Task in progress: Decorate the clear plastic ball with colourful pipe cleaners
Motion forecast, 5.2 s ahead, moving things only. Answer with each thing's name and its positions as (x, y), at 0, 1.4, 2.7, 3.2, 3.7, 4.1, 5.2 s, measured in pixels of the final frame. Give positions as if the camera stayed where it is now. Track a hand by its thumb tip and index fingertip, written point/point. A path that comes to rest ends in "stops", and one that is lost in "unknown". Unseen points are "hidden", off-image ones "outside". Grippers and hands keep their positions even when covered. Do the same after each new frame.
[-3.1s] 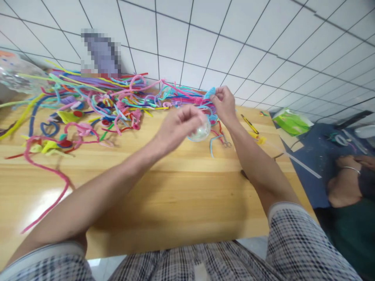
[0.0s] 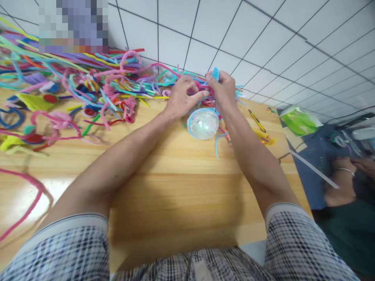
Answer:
light blue coiled pipe cleaner piece: (216, 74) (205, 73) (206, 83) (216, 77) (227, 76) (230, 82) (263, 118)
curved pink pipe cleaner: (165, 66) (174, 57) (178, 68) (146, 55) (159, 66) stops
left hand: (203, 90)/(200, 94) (197, 87)/(195, 91) (198, 69)/(190, 86) (160, 54)/(157, 70) unknown
right hand: (204, 71)/(203, 80) (191, 77)/(201, 84) (192, 86)/(202, 90) (201, 77)/(204, 88) (218, 67)/(213, 87) (220, 72)/(220, 90) (245, 118)/(240, 110)

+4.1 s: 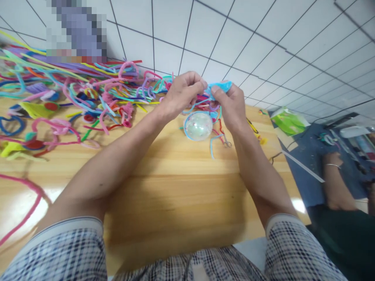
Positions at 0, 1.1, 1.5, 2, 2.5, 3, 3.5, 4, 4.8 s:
light blue coiled pipe cleaner piece: (219, 87) (247, 118) (233, 125) (213, 126) (217, 123) (216, 129) (222, 135) (229, 141) (231, 150)
left hand: (205, 83)/(200, 91) (259, 129)/(224, 122) (243, 134)/(212, 132) (212, 133)/(204, 136) (227, 136)/(207, 132) (239, 123)/(207, 128) (246, 121)/(210, 134) (240, 125)/(213, 128) (226, 137)/(217, 136)
right hand: (210, 79)/(211, 95) (231, 119)/(227, 112) (222, 126)/(216, 125) (216, 128)/(210, 132) (217, 119)/(216, 130) (218, 120)/(210, 127) (222, 116)/(217, 126) (222, 123)/(221, 130) (225, 136)/(221, 145)

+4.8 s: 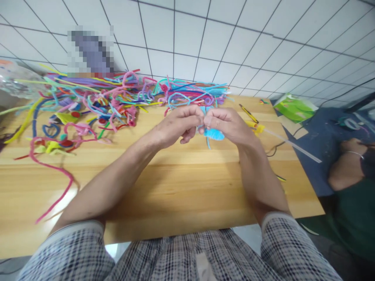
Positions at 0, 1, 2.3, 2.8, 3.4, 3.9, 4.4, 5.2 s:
light blue coiled pipe cleaner piece: (213, 133) (221, 194) (213, 173) (208, 172) (208, 167) (202, 166) (204, 169) (200, 156)
left hand: (208, 122)/(201, 123) (218, 189)/(206, 193) (211, 162)/(206, 170) (211, 161)/(205, 167) (214, 167)/(204, 168) (211, 170)/(205, 165) (210, 163)/(202, 165) (204, 155)/(201, 159)
right hand: (202, 119)/(207, 131) (205, 187)/(221, 189) (214, 173)/(211, 172) (211, 174)/(210, 165) (212, 169)/(211, 161) (207, 171)/(207, 161) (209, 168)/(209, 160) (202, 152)/(204, 149)

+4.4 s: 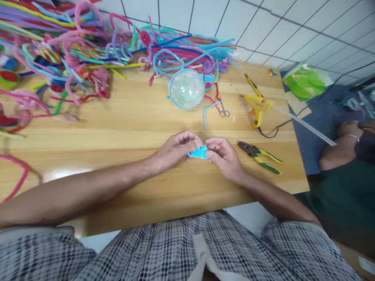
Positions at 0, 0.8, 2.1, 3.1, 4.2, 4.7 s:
light blue coiled pipe cleaner piece: (199, 153) (195, 138) (205, 134) (201, 136) (202, 141) (205, 147)
left hand: (208, 147)/(197, 148) (201, 137)/(196, 141) (199, 129)/(191, 137) (200, 136)/(194, 136) (197, 139)/(191, 146) (196, 145)/(194, 149)
right hand: (205, 153)/(205, 143) (198, 134)/(200, 130) (194, 134)/(199, 135) (201, 138)/(191, 133) (198, 139)/(196, 140) (195, 139)/(200, 143)

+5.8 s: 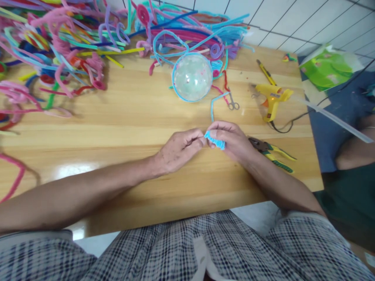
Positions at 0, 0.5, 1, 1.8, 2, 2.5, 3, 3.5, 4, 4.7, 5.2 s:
light blue coiled pipe cleaner piece: (215, 140) (211, 135) (216, 137) (208, 134) (211, 133) (214, 139) (214, 139) (215, 132) (214, 130) (217, 129) (216, 137)
left hand: (204, 141)/(199, 149) (204, 135)/(197, 139) (207, 141)/(202, 141) (204, 135)/(200, 134) (206, 135)/(202, 137) (201, 139)/(200, 144) (206, 139)/(203, 140) (205, 137)/(201, 140) (212, 134)/(201, 138) (211, 142)/(204, 139) (216, 142)/(204, 140)
right hand: (205, 134)/(208, 135) (204, 137)/(200, 132) (206, 129)/(208, 131) (205, 137)/(201, 127) (210, 134)/(203, 129) (209, 132)/(209, 134) (207, 134)/(208, 132) (209, 132)/(208, 131) (208, 131)/(208, 121) (209, 128)/(210, 131) (207, 130)/(213, 137)

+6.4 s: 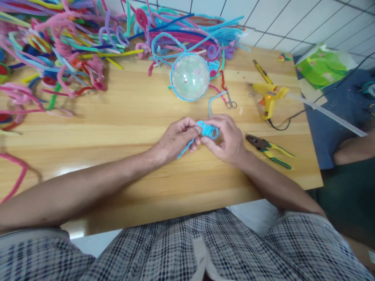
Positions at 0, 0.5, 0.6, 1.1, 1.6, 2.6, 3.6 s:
light blue coiled pipe cleaner piece: (209, 130) (219, 135) (218, 134) (212, 140) (204, 128) (209, 130) (213, 131)
left hand: (205, 130)/(196, 134) (208, 139)/(200, 141) (210, 140)/(202, 139) (206, 145)/(205, 149) (205, 141)/(203, 138) (215, 136)/(203, 136) (213, 140)/(204, 138)
right hand: (202, 137)/(203, 126) (214, 126)/(215, 131) (213, 126)/(215, 132) (205, 128)/(213, 137) (204, 135)/(203, 130) (209, 126)/(209, 124) (214, 121)/(212, 134)

